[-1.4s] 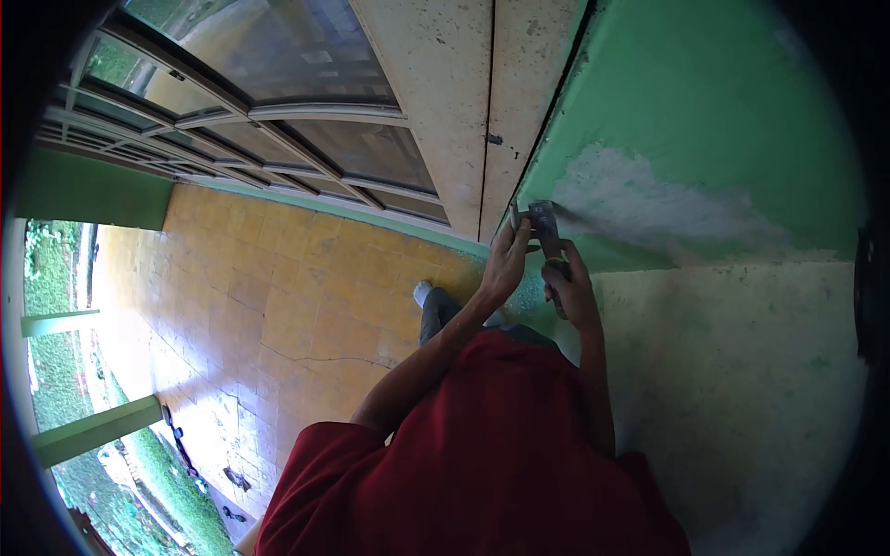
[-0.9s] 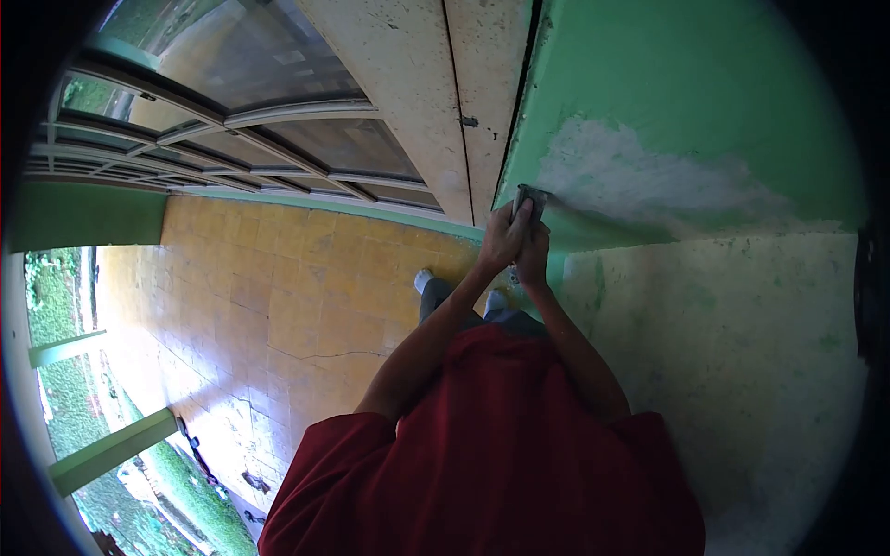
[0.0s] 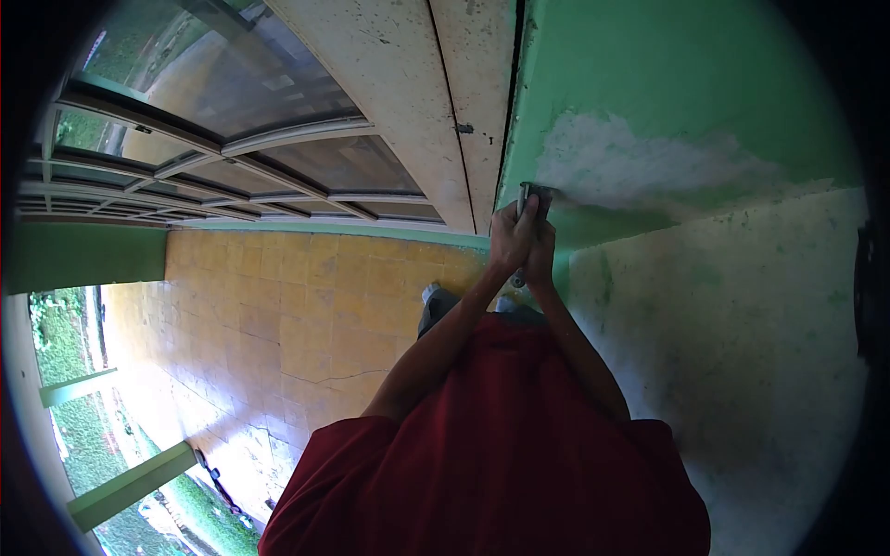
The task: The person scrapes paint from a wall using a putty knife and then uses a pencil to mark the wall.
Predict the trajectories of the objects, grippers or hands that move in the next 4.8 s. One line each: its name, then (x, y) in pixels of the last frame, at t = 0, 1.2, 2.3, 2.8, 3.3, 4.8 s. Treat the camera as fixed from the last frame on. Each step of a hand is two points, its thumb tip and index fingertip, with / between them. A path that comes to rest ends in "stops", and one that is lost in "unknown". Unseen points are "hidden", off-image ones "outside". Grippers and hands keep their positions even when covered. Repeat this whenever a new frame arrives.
metal putty knife: (531, 222) (535, 219) (541, 206) (544, 211) (538, 217) (533, 224)

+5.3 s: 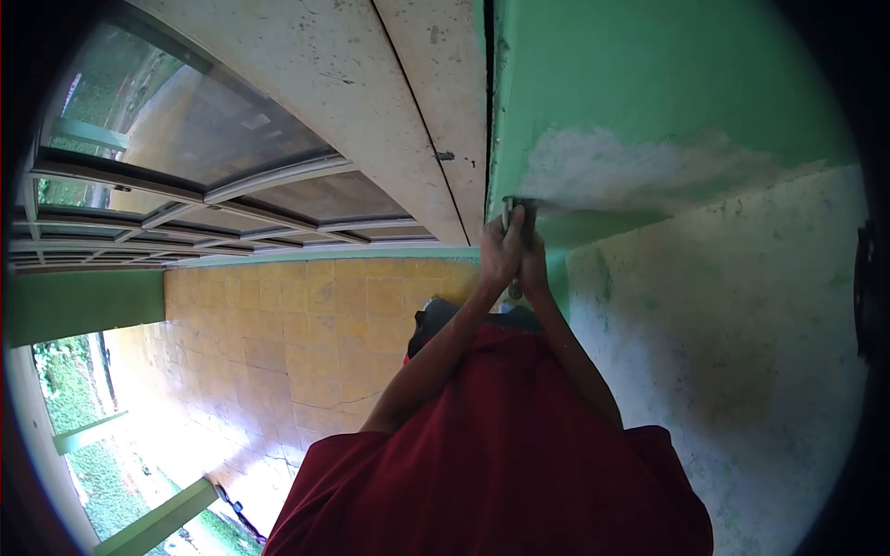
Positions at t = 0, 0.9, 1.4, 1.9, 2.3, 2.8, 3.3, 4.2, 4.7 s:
metal putty knife: (526, 234) (523, 236) (525, 232) (526, 233) (528, 230) (530, 229) (532, 229) (546, 213) (539, 216)
folded gray sandpaper: (506, 215) (505, 216) (507, 211) (506, 212) (507, 210) (507, 207) (507, 206) (519, 184) (509, 187)
left hand: (519, 205)/(517, 233) (518, 209)/(515, 231) (519, 203)/(516, 231) (521, 205)/(516, 228) (521, 204)/(519, 225) (523, 200)/(519, 227) (525, 189)/(526, 217) (535, 187)/(532, 218) (529, 175)/(528, 208)
right hand: (522, 219)/(504, 223) (519, 221)/(500, 224) (517, 221)/(501, 217) (517, 226)/(503, 223) (517, 219)/(504, 220) (522, 216)/(510, 212) (521, 220)/(509, 220) (527, 215)/(512, 217) (526, 200)/(512, 205)

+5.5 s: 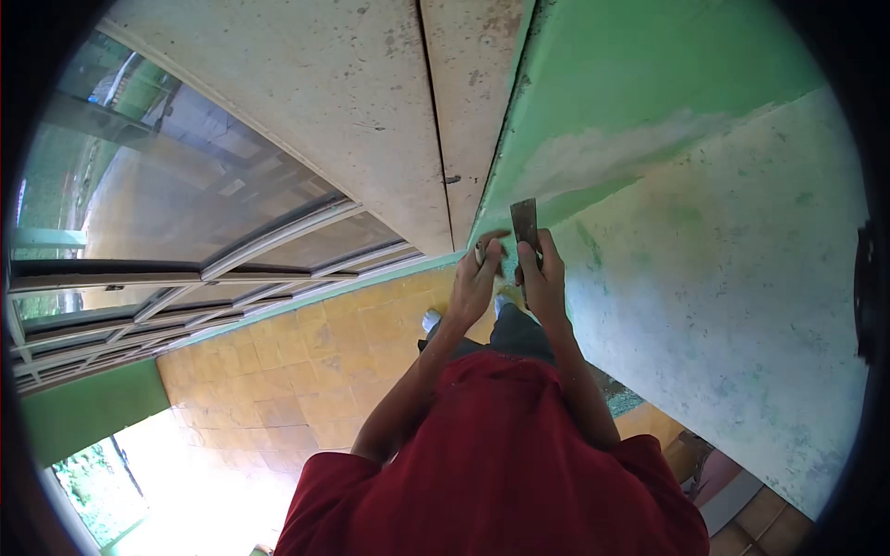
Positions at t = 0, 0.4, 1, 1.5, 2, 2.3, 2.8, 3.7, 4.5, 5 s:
metal putty knife: (527, 243) (539, 219) (545, 215) (543, 219) (544, 216) (546, 215) (546, 215) (561, 203) (565, 200) (577, 197)
folded gray sandpaper: (478, 256) (516, 204) (519, 199) (514, 206) (517, 201) (517, 202) (519, 202) (528, 186) (538, 185) (550, 182)
left hand: (500, 239)/(510, 241) (539, 188)/(549, 198) (534, 182)/(543, 211) (531, 192)/(541, 219) (535, 184)/(543, 206) (532, 181)/(544, 206) (537, 183)/(546, 209) (546, 166)/(558, 201) (558, 159)/(576, 187) (570, 145)/(582, 171)
right hand: (521, 243)/(519, 244) (536, 208)/(532, 190) (546, 209)/(543, 187) (545, 217)/(542, 196) (539, 209)/(539, 184) (546, 209)/(543, 185) (547, 210)/(545, 186) (559, 202)/(555, 174) (563, 239)/(559, 198) (576, 233)/(575, 187)

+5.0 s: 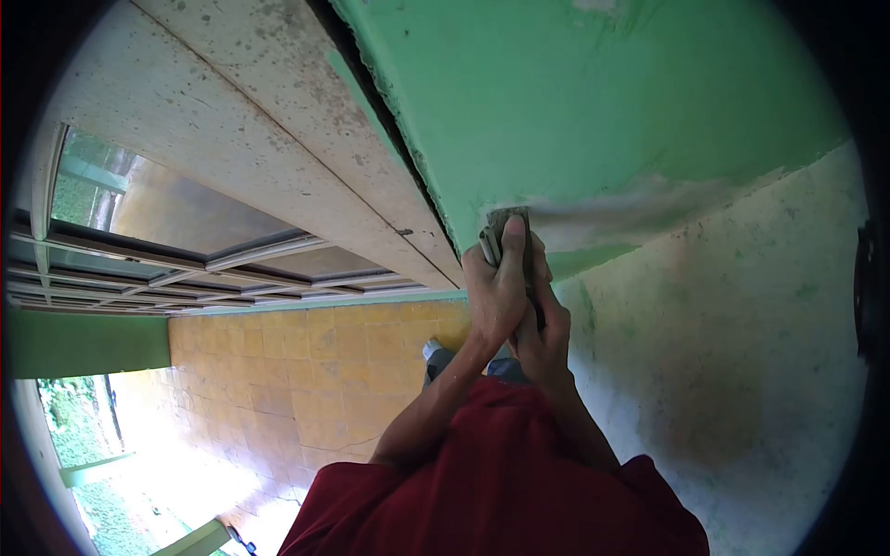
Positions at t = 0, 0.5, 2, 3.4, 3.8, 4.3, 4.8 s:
metal putty knife: (526, 264) (530, 268) (517, 261) (505, 271) (508, 271) (508, 272) (504, 283)
folded gray sandpaper: (489, 246) (490, 246) (476, 240) (470, 248) (475, 248) (473, 248) (477, 260)
left hand: (515, 210)/(531, 238) (521, 211)/(537, 246) (502, 212)/(525, 246) (492, 224)/(512, 264) (500, 221)/(516, 259) (497, 216)/(514, 258) (493, 243)/(509, 268)
right hand: (524, 299)/(535, 252) (525, 303)/(539, 256) (510, 299)/(516, 258) (494, 308)/(503, 271) (499, 301)/(511, 264) (501, 301)/(512, 261) (496, 311)/(505, 281)

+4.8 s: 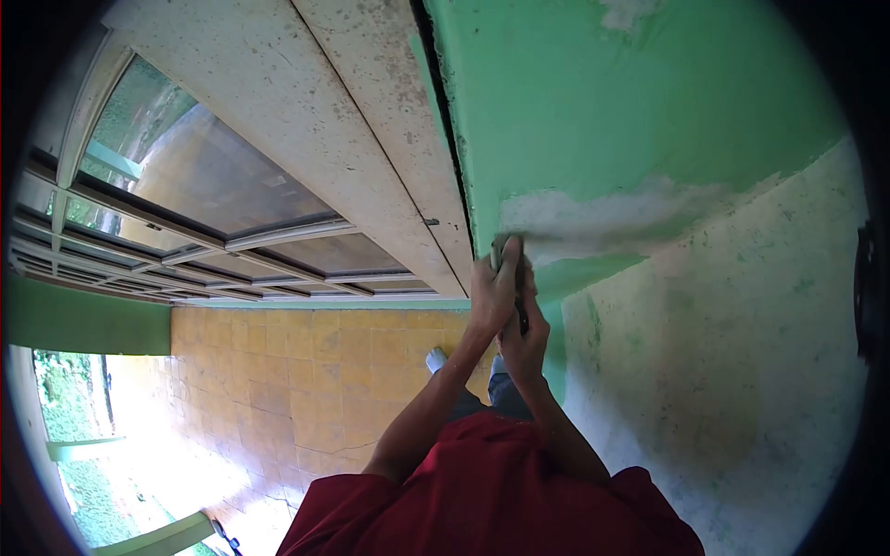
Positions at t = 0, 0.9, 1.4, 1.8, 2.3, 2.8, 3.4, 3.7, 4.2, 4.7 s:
metal putty knife: (520, 281) (510, 308) (506, 292) (513, 285) (512, 287) (511, 286) (511, 285) (512, 282) stops
folded gray sandpaper: (496, 256) (463, 305) (492, 276) (496, 270) (494, 273) (494, 274) (494, 270) (493, 269) (495, 270) (496, 263)
left hand: (513, 239)/(526, 266) (478, 299)/(487, 302) (502, 263)/(516, 282) (508, 258)/(515, 277) (504, 260)/(514, 282) (506, 261)/(513, 284) (506, 258)/(514, 284) (508, 256)/(516, 282) (509, 259)/(517, 281) (512, 250)/(518, 280)
right hand: (511, 308)/(520, 281) (505, 322)/(508, 306) (504, 290)/(498, 279) (505, 284)/(513, 262) (502, 290)/(506, 274) (501, 289)/(511, 269) (501, 290)/(513, 267) (501, 287)/(513, 265) (502, 288)/(515, 267) (504, 281)/(517, 257)

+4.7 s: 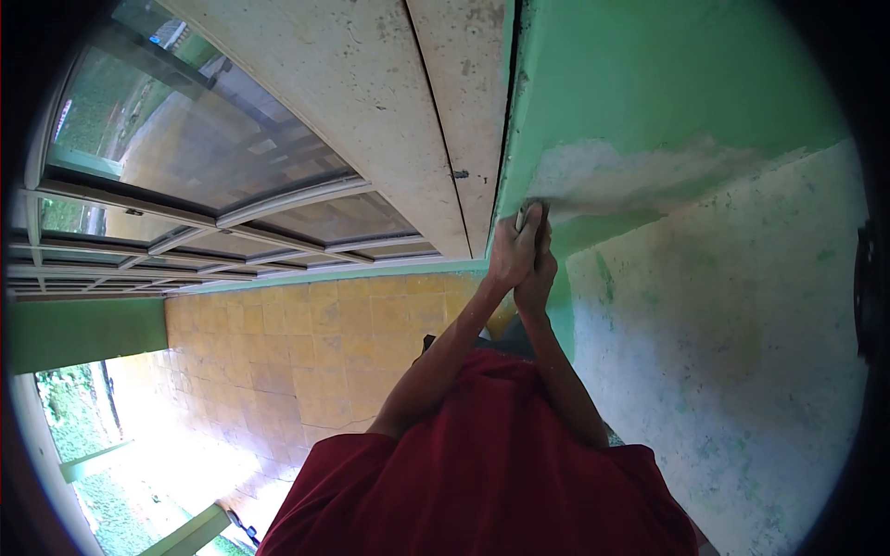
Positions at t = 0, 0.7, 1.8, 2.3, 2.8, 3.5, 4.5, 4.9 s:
left hand: (537, 205)/(542, 238) (532, 206)/(543, 240) (536, 203)/(545, 238) (532, 206)/(543, 240) (538, 198)/(546, 230) (540, 185)/(557, 215) (534, 207)/(544, 233) (539, 192)/(551, 222)
right hand: (527, 239)/(538, 213) (527, 241)/(533, 221) (531, 244)/(536, 219) (530, 247)/(529, 232) (534, 234)/(535, 209) (536, 240)/(534, 220) (531, 253)/(528, 239) (531, 246)/(550, 211)

